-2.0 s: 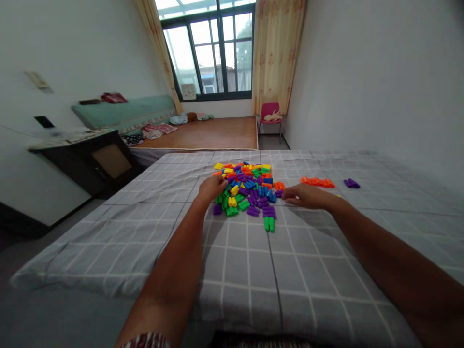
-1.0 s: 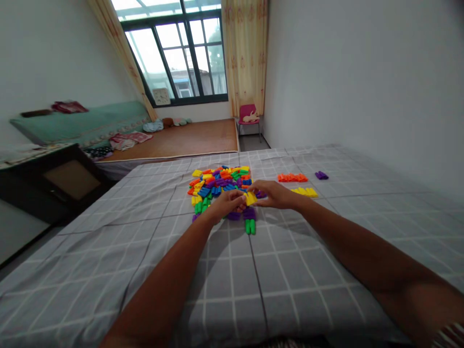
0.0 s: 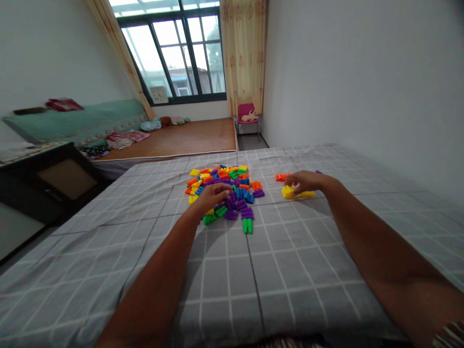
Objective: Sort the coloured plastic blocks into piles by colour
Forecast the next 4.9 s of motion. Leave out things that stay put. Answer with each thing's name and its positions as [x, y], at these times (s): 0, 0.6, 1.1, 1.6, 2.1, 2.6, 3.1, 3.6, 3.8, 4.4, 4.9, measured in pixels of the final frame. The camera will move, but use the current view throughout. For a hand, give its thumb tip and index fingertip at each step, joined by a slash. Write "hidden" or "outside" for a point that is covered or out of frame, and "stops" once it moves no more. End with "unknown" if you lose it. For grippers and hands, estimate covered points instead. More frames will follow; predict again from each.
yellow plastic block: hidden [195, 188] [201, 191] [225, 185] [248, 188] [300, 187] stops
yellow plastic block: hidden [193, 200] [204, 198] [218, 196] [238, 208] [236, 208] [236, 210] [247, 200] [247, 194] [289, 208] [290, 208]
left hand: [233, 193]/[233, 191] [193, 191]/[193, 192] [208, 196]/[203, 181] [226, 189]/[222, 183] [246, 198]/[246, 195] [240, 199]/[244, 198] [238, 207]/[241, 200] [249, 206]/[244, 199] [250, 201]/[241, 196] [250, 203]/[250, 200] [244, 197]/[245, 196]
right hand: [292, 197]/[285, 188] [273, 193]/[269, 190] [264, 209]/[259, 208] [250, 198]/[243, 191] [248, 195]/[248, 185] [307, 193]/[297, 185] [293, 181]/[288, 174] [250, 209]/[243, 195] [247, 203]/[241, 191] [294, 214]/[286, 209] [297, 211]/[289, 208]

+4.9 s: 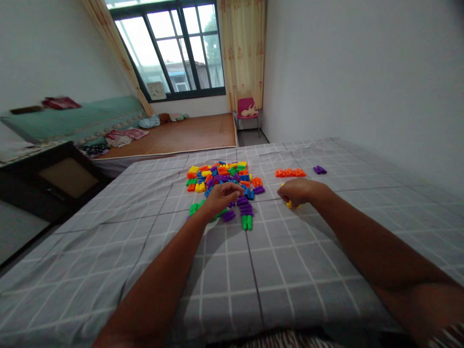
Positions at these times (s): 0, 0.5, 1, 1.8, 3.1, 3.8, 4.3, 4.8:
yellow plastic block: hidden [199, 188] [218, 186] [306, 199] stops
yellow plastic block: [206, 207] [206, 207] [206, 207] hidden [202, 200] [253, 182] [270, 187] [271, 189]
left hand: [242, 194]/[244, 193] [194, 183]/[196, 179] [220, 193]/[221, 180] [232, 185]/[234, 181] [206, 205]/[213, 199] [256, 185]/[257, 184] [271, 189]/[270, 189] [272, 190]/[270, 190]
right hand: [296, 207]/[288, 205] [275, 217]/[276, 212] [255, 206]/[253, 203] [310, 203]/[300, 194] [254, 208]/[251, 207] [302, 188]/[295, 179] [311, 182]/[305, 177] [318, 203]/[309, 192]

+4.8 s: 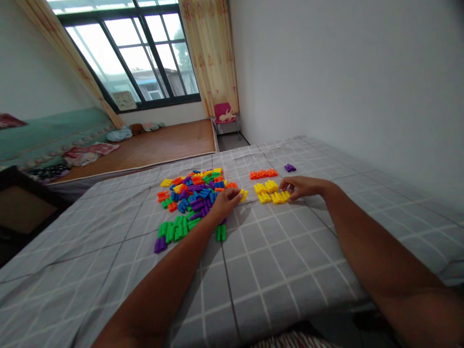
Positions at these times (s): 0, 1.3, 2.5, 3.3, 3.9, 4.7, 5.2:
yellow plastic block: [280, 197] [286, 198] [286, 198] [286, 198] [276, 201] [270, 200] [270, 200]
yellow plastic block: [243, 194] hidden [252, 196] stops
left hand: [245, 195]/[244, 195] [256, 200]/[256, 195] [252, 203]/[253, 192] [248, 197]/[249, 182] [255, 207]/[255, 203] [247, 200]/[249, 201] [204, 215]/[205, 208]
right hand: [290, 201]/[282, 191] [289, 194]/[284, 187] [284, 193]/[278, 183] [296, 192]/[294, 187] [286, 203]/[283, 197] [282, 198]/[288, 198] [235, 197]/[235, 197]

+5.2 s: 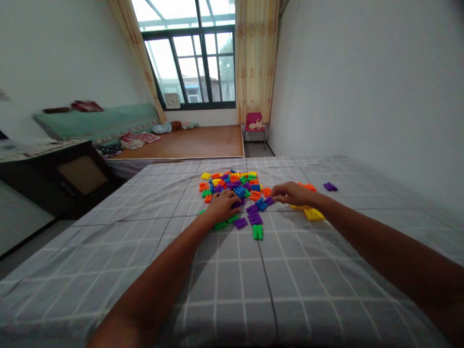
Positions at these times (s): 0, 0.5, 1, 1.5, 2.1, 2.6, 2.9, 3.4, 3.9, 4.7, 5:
orange plastic block: hidden hidden hidden [220, 195] [228, 193] [306, 171] [319, 182] [310, 184] [300, 180] hidden hidden
left hand: [241, 210]/[241, 204] [228, 202]/[229, 201] [216, 193]/[216, 196] [218, 196]/[219, 194] [227, 197]/[228, 193] [233, 202]/[237, 202] [232, 203]/[236, 203] [232, 203]/[236, 203] [231, 204]/[236, 204] [235, 205]/[239, 202] [237, 212]/[241, 200]
right hand: [275, 200]/[273, 200] [242, 185]/[237, 181] [235, 181]/[235, 184] [226, 197]/[225, 193] [230, 198]/[226, 194] [305, 178]/[300, 170] [320, 188]/[314, 180] [310, 190]/[309, 186] [301, 186]/[296, 180] [282, 189]/[274, 183] [279, 187]/[272, 182]

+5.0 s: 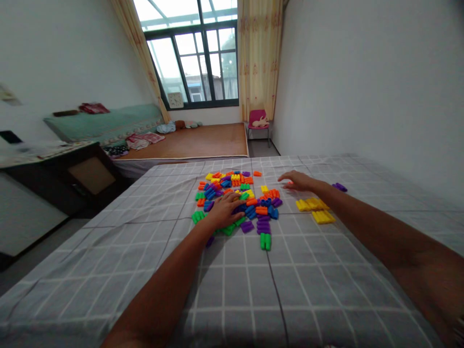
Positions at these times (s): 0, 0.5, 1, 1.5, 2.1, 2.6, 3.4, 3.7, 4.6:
orange plastic block: hidden hidden [273, 194] [276, 188] [316, 178] [307, 175] [299, 182] [298, 179] [308, 180]
orange plastic block: hidden hidden [248, 203] [253, 192] [283, 183] [286, 180] [289, 181] stops
left hand: [243, 214]/[246, 202] [231, 201]/[235, 194] [244, 209]/[247, 207] [253, 186]/[254, 189] [284, 190]/[283, 181] [290, 184]/[284, 178] [291, 186]/[288, 179] [289, 186]/[289, 179] [292, 186]/[292, 178]
right hand: [285, 188]/[279, 183] [247, 197]/[245, 197] [271, 186]/[263, 186] [273, 195]/[269, 188] [317, 177]/[315, 174] [308, 174]/[306, 171] [300, 178]/[296, 174] [301, 182]/[295, 176] [314, 186]/[303, 177]

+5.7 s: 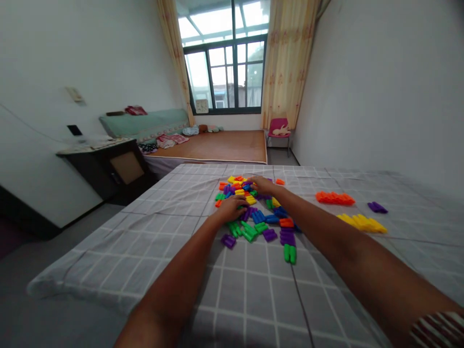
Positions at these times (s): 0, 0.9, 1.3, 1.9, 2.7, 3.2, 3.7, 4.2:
orange plastic block: hidden [279, 185] [351, 188] [348, 193] stops
orange plastic block: hidden hidden hidden hidden [239, 179] [238, 179] [259, 185] [342, 179]
left hand: [246, 210]/[251, 208] [238, 204]/[241, 202] stops
right hand: [251, 187]/[246, 183] [282, 189]/[279, 182] [350, 189]/[352, 190] [345, 193]/[351, 195] [290, 188]/[288, 187] [239, 180]/[238, 176] [259, 190]/[254, 185] [340, 186]/[333, 177]

